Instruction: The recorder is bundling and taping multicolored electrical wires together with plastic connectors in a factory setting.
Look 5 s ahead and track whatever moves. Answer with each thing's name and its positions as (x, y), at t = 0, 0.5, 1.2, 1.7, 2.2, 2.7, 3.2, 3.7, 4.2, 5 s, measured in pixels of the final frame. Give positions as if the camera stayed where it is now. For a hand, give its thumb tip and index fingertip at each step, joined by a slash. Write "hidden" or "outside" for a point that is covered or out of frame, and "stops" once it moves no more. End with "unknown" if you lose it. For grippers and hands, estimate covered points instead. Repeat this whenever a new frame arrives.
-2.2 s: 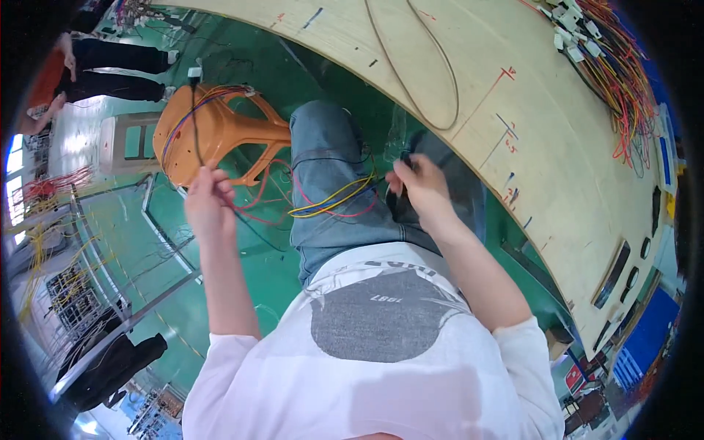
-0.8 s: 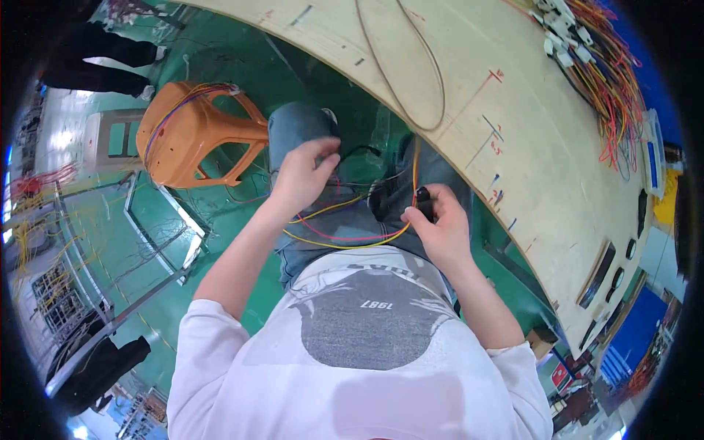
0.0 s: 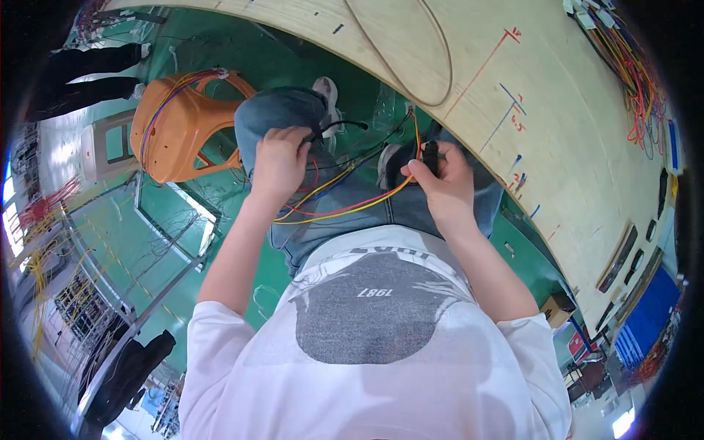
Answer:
multicolored wire harness with white connectors: (330, 198) (324, 191) (331, 173) (286, 172) (323, 197) (296, 229) (306, 250) (288, 183) (284, 182) (282, 184)
black tape roll: (430, 157) (391, 146) (414, 140) (396, 146) (346, 186) (388, 222) (388, 211) (377, 219) (381, 237) (357, 222)
left hand: (308, 146)/(309, 130) (315, 153)/(309, 139) (334, 177)/(332, 168) (368, 126)/(364, 128) (317, 185)/(305, 170) (250, 220)/(310, 188) (293, 260)/(308, 191) (325, 237)/(335, 225) (353, 212)/(357, 207) (346, 221)/(344, 215)
right hand: (415, 163)/(423, 150) (381, 154)/(389, 146) (400, 147)/(404, 132) (379, 157)/(392, 137) (330, 216)/(334, 174) (377, 235)/(368, 211) (373, 238)/(370, 207) (365, 235)/(359, 215) (386, 206)/(368, 188) (363, 198)/(369, 161)

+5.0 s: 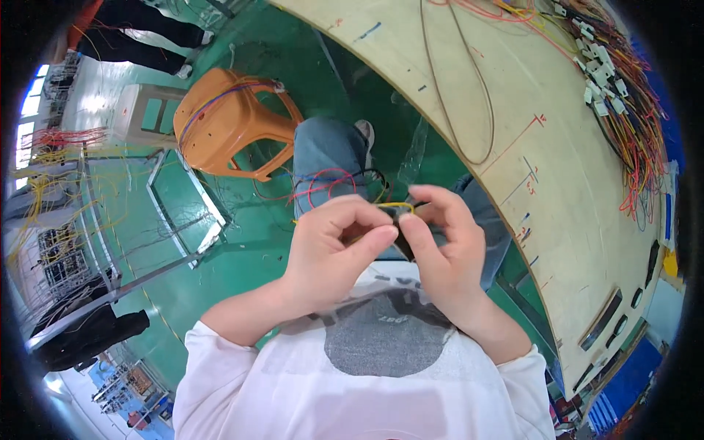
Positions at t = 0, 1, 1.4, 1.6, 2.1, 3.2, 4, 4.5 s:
multicolored wire harness with white connectors: (347, 192) (345, 186) (359, 191) (339, 193) (349, 211) (322, 196) (325, 149) (263, 207)
black tape roll: (403, 236) (381, 219) (440, 253) (430, 248) (418, 314) (559, 150) stops
left hand: (392, 236)/(390, 231) (384, 245)/(386, 232) (419, 223)/(427, 230) (408, 230)/(411, 238) (341, 280)/(327, 284) (293, 113)/(287, 105) (307, 160)/(308, 157) (188, 167)/(222, 163)
right hand: (410, 220)/(420, 193) (414, 188)/(403, 166) (426, 255)/(444, 234) (418, 249)/(420, 226) (419, 323)/(418, 317) (367, 141)/(356, 165) (307, 167)/(310, 161) (279, 251)/(287, 247)

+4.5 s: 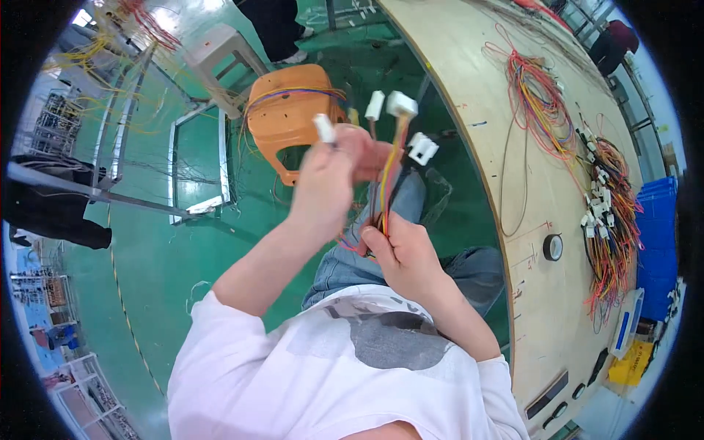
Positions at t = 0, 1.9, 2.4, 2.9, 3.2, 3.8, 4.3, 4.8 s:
multicolored wire harness with white connectors: (382, 192) (293, 84) (247, 62) (161, 34) (168, 82) (316, 209) (343, 247) (292, 128)
right hand: (367, 232)/(368, 234) (336, 149)/(324, 142) (374, 97)/(381, 89) (615, 68)/(576, 63) (427, 216)/(409, 189) (366, 253)/(386, 279) (387, 254)/(428, 282) (438, 199)/(468, 231)

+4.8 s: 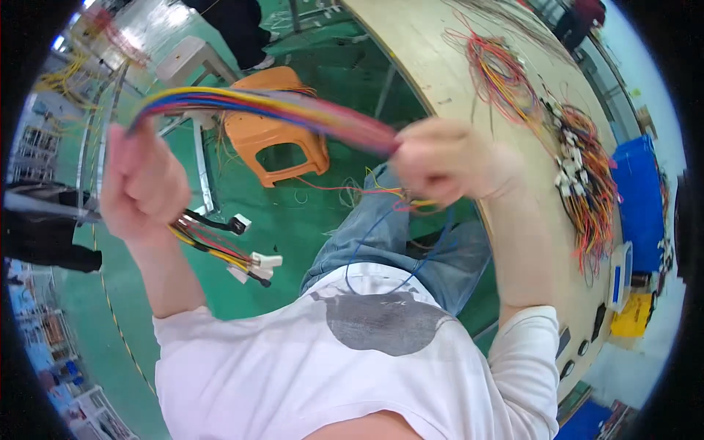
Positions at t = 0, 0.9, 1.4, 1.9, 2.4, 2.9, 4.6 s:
multicolored wire harness with white connectors: (286, 110) (211, 50) (198, 27) (185, 1) (145, 3) hidden (111, 36)
left hand: (136, 120)/(144, 158) (54, 90)/(58, 96) unknown
right hand: (410, 160)/(441, 186) (341, 124)/(340, 139) outside/(316, 0) (267, 41)/(268, 18) (197, 70)/(185, 60) (332, 88)/(337, 63) (359, 74)/(369, 12)

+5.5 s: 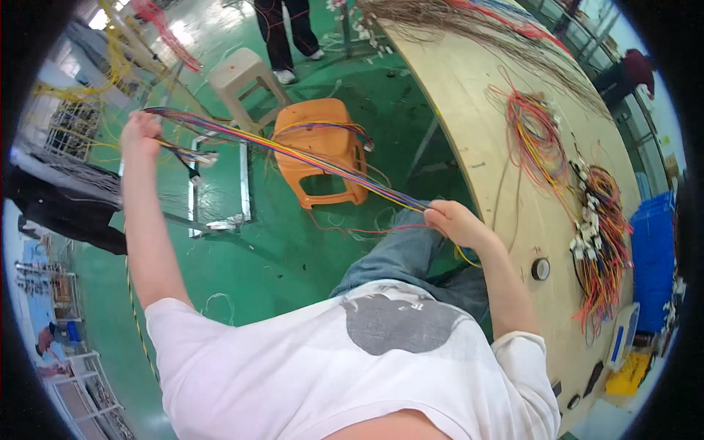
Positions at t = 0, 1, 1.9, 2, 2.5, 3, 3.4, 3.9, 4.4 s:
multicolored wire harness with white connectors: (303, 157) (358, 170) (244, 138) (241, 142) (340, 199) (347, 203) (325, 201) (243, 158) (320, 200)
left hand: (139, 108)/(141, 115) (307, 136)/(295, 174) (190, 128)/(194, 141) (198, 125)/(206, 138) (339, 137)/(350, 162) (345, 132)/(360, 162) (300, 215)/(310, 215) (240, 137)/(250, 139) (300, 188)/(307, 196)
right hand: (427, 219)/(432, 228) (419, 138)/(431, 194) (461, 165)/(460, 178) (458, 163)/(462, 172) (353, 137)/(365, 140) (358, 162)/(365, 149) (470, 163)/(471, 172) (382, 204)/(386, 207) (458, 167)/(461, 188)

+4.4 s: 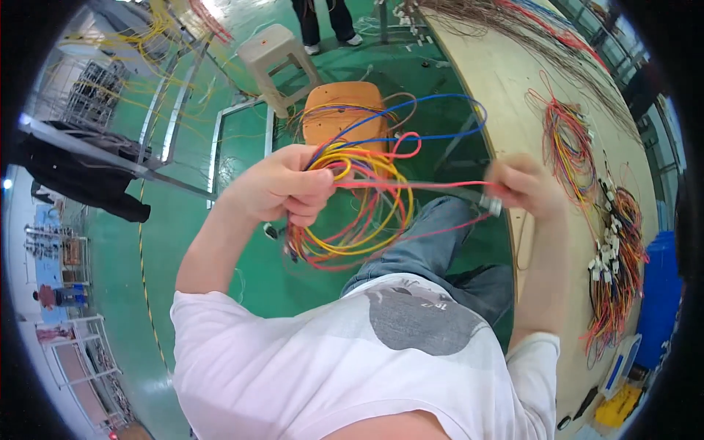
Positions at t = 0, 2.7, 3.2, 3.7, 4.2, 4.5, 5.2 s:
multicolored wire harness with white connectors: (352, 187) (474, 191) (460, 184) (457, 172) (451, 189) (458, 202) (444, 196)
left hand: (333, 173)/(339, 182) (463, 197)/(462, 177) (455, 199)/(455, 178) (459, 190)/(448, 176) (457, 190)/(451, 175) (456, 188)/(453, 177) (438, 212)/(429, 195)
right hand: (499, 171)/(498, 193) (473, 221)/(479, 218) (462, 191)/(462, 193) (477, 168)/(474, 156) (476, 173)/(471, 160) (479, 186)/(476, 170) (474, 200)/(475, 185)

